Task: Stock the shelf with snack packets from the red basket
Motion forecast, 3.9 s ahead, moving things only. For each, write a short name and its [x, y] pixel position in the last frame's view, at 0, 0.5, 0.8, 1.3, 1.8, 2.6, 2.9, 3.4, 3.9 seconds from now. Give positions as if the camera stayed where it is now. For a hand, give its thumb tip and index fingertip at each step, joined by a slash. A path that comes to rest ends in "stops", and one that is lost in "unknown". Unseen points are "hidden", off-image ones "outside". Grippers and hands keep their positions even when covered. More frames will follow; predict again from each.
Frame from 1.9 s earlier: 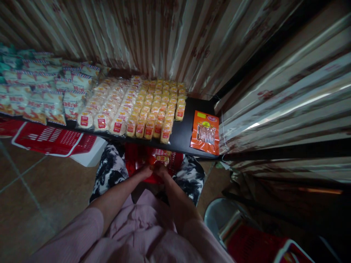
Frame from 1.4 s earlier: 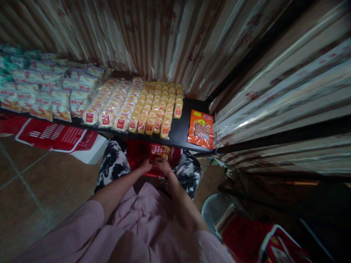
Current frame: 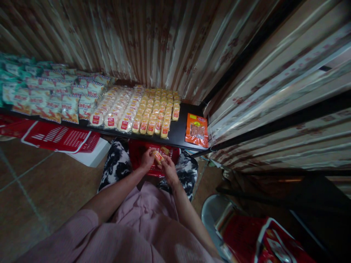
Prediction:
small yellow snack packet with red label: [158, 157] [159, 157] [159, 154] [158, 155] [158, 156] [158, 158] [161, 158] [167, 156] [173, 155]
left hand: [153, 155]/[156, 150] [153, 156]/[153, 152] [157, 155]/[155, 150] [156, 155]/[156, 151] [156, 157]/[157, 150] [156, 160]/[158, 156] [160, 156]/[159, 158] [165, 156]/[165, 157] [169, 157]/[171, 154]
right hand: [161, 159]/[162, 156] [161, 160]/[162, 157] [161, 160]/[163, 156] [160, 162]/[159, 159] [163, 161]/[163, 156] [163, 161]/[161, 158] [164, 162]/[162, 160] [166, 162]/[166, 162] [169, 160]/[170, 160]

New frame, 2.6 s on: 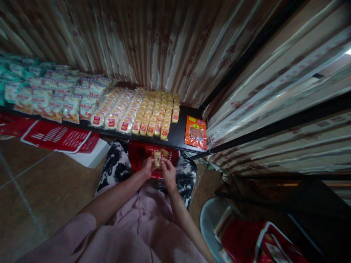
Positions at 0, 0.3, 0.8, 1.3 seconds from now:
small yellow snack packet with red label: [157, 159] [160, 159] [166, 158] [172, 156]
left hand: [156, 161]/[157, 157] [159, 158]/[158, 159] [164, 158]/[164, 158] [168, 158]/[170, 156]
right hand: [162, 162]/[160, 160] [163, 163]/[161, 162] [165, 164]/[165, 163] [168, 161]/[169, 161]

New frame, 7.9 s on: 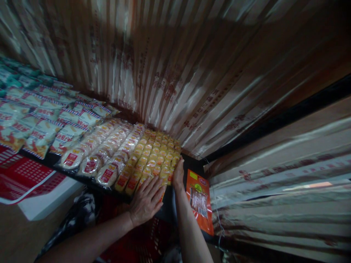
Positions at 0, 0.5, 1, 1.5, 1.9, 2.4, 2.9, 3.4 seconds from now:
left hand: [162, 202]/[166, 188] [161, 201]/[166, 187] [162, 201]/[166, 187] [161, 200]/[166, 187] [161, 200]/[165, 187] [160, 200]/[165, 188] [160, 202]/[165, 188] [156, 211]/[163, 196]
right hand: [183, 161]/[180, 154] [188, 155]/[182, 150] [188, 152]/[180, 148] [187, 148]/[179, 144] [189, 149]/[181, 145] [183, 161]/[179, 155] [194, 194]/[185, 181] [181, 241]/[171, 220]

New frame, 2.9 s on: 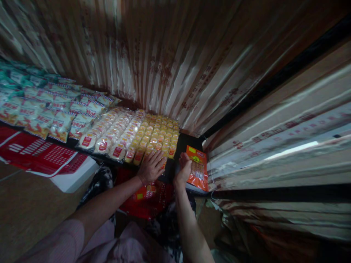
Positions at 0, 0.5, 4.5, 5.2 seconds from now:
right hand: [191, 161]/[185, 153] [181, 192]/[174, 181] [147, 191]/[145, 187] [151, 189]/[149, 193]

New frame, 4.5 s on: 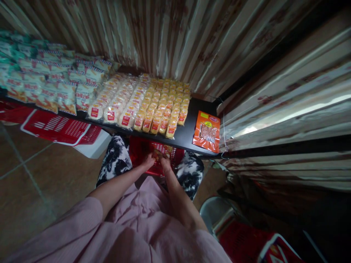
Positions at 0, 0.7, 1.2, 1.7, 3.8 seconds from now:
right hand: [159, 156]/[157, 153] [162, 153]/[161, 156] [161, 158]/[160, 158] [159, 161]/[159, 156] [156, 165]/[151, 163]

